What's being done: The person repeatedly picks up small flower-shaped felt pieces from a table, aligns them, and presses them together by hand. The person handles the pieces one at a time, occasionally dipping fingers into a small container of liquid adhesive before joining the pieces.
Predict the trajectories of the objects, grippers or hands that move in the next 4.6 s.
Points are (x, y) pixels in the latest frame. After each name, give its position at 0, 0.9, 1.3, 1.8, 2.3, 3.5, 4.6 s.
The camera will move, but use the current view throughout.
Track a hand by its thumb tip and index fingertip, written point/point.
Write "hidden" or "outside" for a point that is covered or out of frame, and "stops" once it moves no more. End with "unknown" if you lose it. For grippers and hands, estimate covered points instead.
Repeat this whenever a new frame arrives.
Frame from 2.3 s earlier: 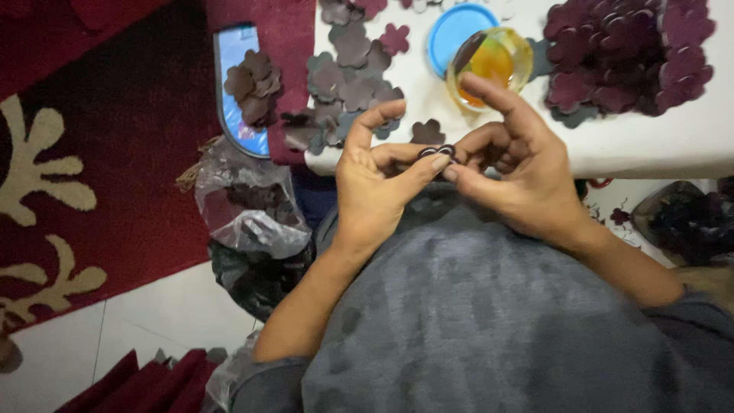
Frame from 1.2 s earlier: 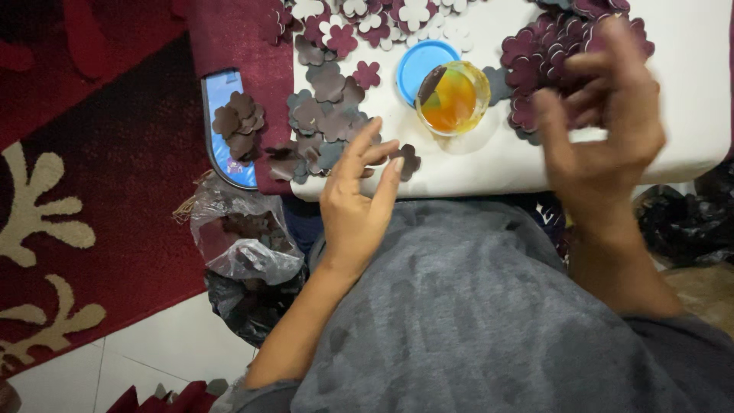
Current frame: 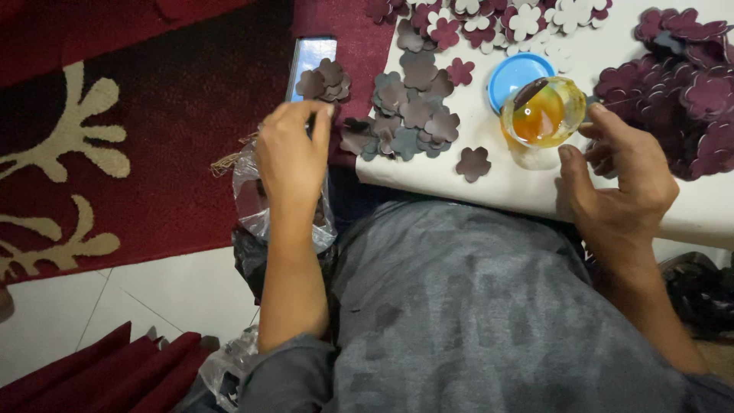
brown flower piece with gray back: hidden (428, 120) (480, 178) (481, 170) (473, 173) (464, 170) (452, 172)
left hand: (327, 109)/(322, 108) (402, 123)/(411, 114) (460, 175)/(470, 164) (470, 191)/(470, 154) (476, 185)/(463, 165) (462, 181)/(452, 156) (454, 188)/(423, 129)
right hand: (566, 147)/(596, 113) (522, 188)/(512, 165) (509, 199)/(493, 179) (507, 198)/(492, 172) (505, 206)/(492, 177) (536, 186)/(512, 187) (499, 195)/(472, 173)

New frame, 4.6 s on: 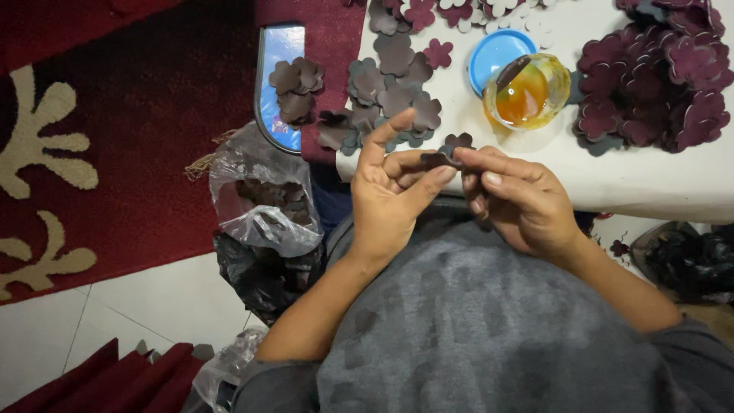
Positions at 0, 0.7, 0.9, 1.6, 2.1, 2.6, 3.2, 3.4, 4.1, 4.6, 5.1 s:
brown flower piece with gray back: (442, 158) (431, 153) (430, 148) (441, 160) (441, 165) (385, 140) (307, 68) (301, 65) (280, 56) stops
left hand: (445, 175)/(408, 112) (426, 160)/(392, 102) (424, 153)/(390, 97) (434, 158)/(428, 133) (438, 161)/(438, 143) (398, 129)/(380, 101) (291, 53)/(291, 34) (310, 39)/(295, 14) outside outside (426, 51)/(423, 21)
right hand: (493, 179)/(462, 157) (463, 189)/(445, 155) (460, 188)/(444, 150) (484, 168)/(463, 153) (464, 171)/(449, 150) (463, 175)/(453, 152) (492, 163)/(483, 137) (496, 158)/(490, 135) (525, 105)/(539, 81) (499, 116)/(525, 76) (511, 131)/(537, 95)

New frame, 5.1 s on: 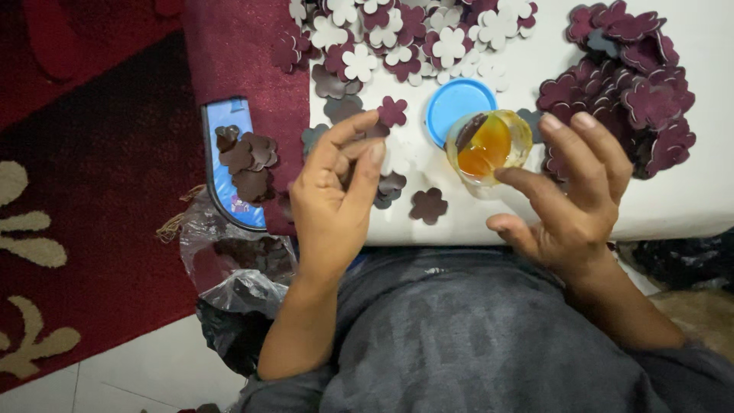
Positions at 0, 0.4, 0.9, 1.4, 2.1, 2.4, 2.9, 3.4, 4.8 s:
small maroon flower piece with white back: (376, 140) (438, 197) (444, 213) (445, 228) (430, 252) (422, 251) (422, 249) (418, 250) (434, 254)
brown flower piece: (391, 184) (391, 184) (391, 184) (391, 184) (391, 184) (391, 184) (391, 184) (394, 179) (398, 197)
left hand: (379, 147)/(371, 114) (420, 189)/(404, 141) (426, 201)/(393, 133) (434, 217)/(414, 150) (358, 207)/(353, 187) (358, 187)/(347, 161) (385, 192)/(378, 175) (386, 192)/(375, 171) (376, 212)/(371, 190)
right hand: (482, 218)/(504, 168) (494, 268)/(499, 220) (474, 230)/(451, 218) (484, 225)/(505, 216) (454, 254)/(460, 225) (446, 251)/(450, 227) (444, 249)/(449, 224) (440, 248)/(444, 227) (455, 256)/(463, 220)

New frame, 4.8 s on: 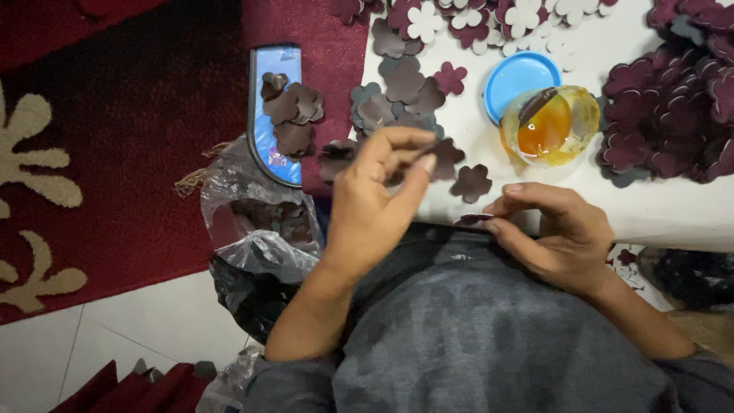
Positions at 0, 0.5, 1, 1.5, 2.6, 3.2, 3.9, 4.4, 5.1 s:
small maroon flower piece with white back: (474, 219) (512, 211) (480, 221) (478, 225) (477, 216) (470, 219) (472, 219) (480, 216) (490, 218)
brown flower piece: (443, 158) (468, 208) (464, 221) (464, 225) (473, 219) (467, 220) (470, 221) (478, 219) (489, 219)
left hand: (424, 166)/(421, 143) (448, 202)/(467, 182) (452, 213)/(467, 176) (456, 216)/(469, 170) (468, 233)/(457, 163) (460, 222)/(449, 160) (463, 225)/(457, 166) (472, 228)/(450, 153) (495, 266)/(465, 153)
right hand: (494, 224)/(512, 185) (532, 214)/(547, 172) (504, 226)/(506, 174) (501, 228)/(502, 178) (493, 226)/(496, 177) (493, 225)/(498, 178) (490, 223)/(491, 174) (494, 223)/(501, 165) (507, 212)/(516, 158)

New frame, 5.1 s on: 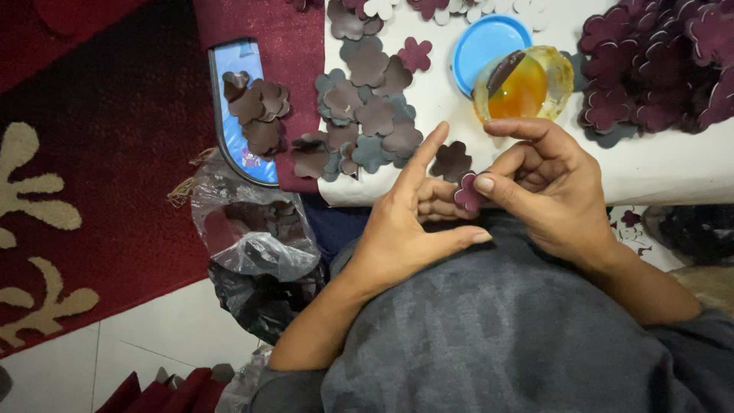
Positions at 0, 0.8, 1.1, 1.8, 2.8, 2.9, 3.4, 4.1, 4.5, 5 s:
small maroon flower piece with white back: (470, 192) (488, 197) (517, 198) hidden hidden hidden hidden hidden hidden hidden
brown flower piece: (468, 193) (485, 199) (514, 200) hidden hidden hidden hidden hidden hidden hidden
small maroon flower piece with white back: hidden outside outside outside (475, 8) (460, 53) (459, 125) (471, 152) (460, 163) (454, 205)
left hand: (480, 240)/(437, 126) (475, 209)/(449, 130) (495, 213)/(482, 129) outside (481, 3)/outside (456, 50)/(444, 18) (443, 125)/(426, 68) (452, 152)/(435, 85) (440, 155)/(421, 92) (435, 197)/(433, 148)
right hand: (487, 183)/(490, 125) (501, 202)/(499, 141) (530, 205)/(536, 138) (609, 114)/(670, 77) (499, 149)/(530, 93) (513, 155)/(543, 105) (527, 189)/(538, 148) (509, 168)/(483, 153) (518, 172)/(499, 164) (471, 205)/(485, 177)

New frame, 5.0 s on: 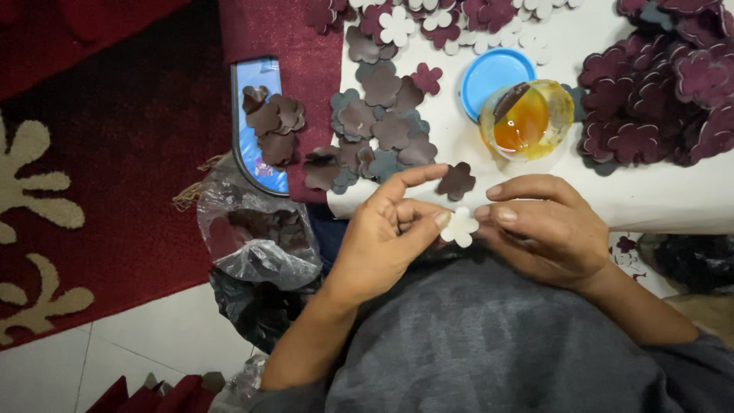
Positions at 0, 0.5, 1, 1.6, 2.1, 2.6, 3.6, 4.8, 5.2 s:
small maroon flower piece with white back: (460, 227) (450, 223) (448, 218) (442, 221) (445, 219) (445, 221) (478, 218) (469, 231) (469, 227)
brown flower piece: (381, 85) (381, 85) (381, 85) (381, 85) (385, 85) (383, 95) (461, 212) (461, 228) (465, 225)
left hand: (443, 219)/(443, 171) (389, 164)/(383, 148) (425, 175)/(412, 152) (386, 93)/(373, 78) (393, 101)/(370, 84) (385, 102)/(382, 79) (449, 218)/(465, 190) (446, 225)/(458, 211) (433, 213)/(454, 198)
right hand: (477, 228)/(493, 203) (469, 229)/(475, 202) (467, 220)/(471, 192) (460, 224)/(462, 194) (461, 222)/(461, 193) (460, 222)/(464, 191) (498, 211)/(507, 150) (487, 222)/(485, 158) (483, 218)/(484, 155)

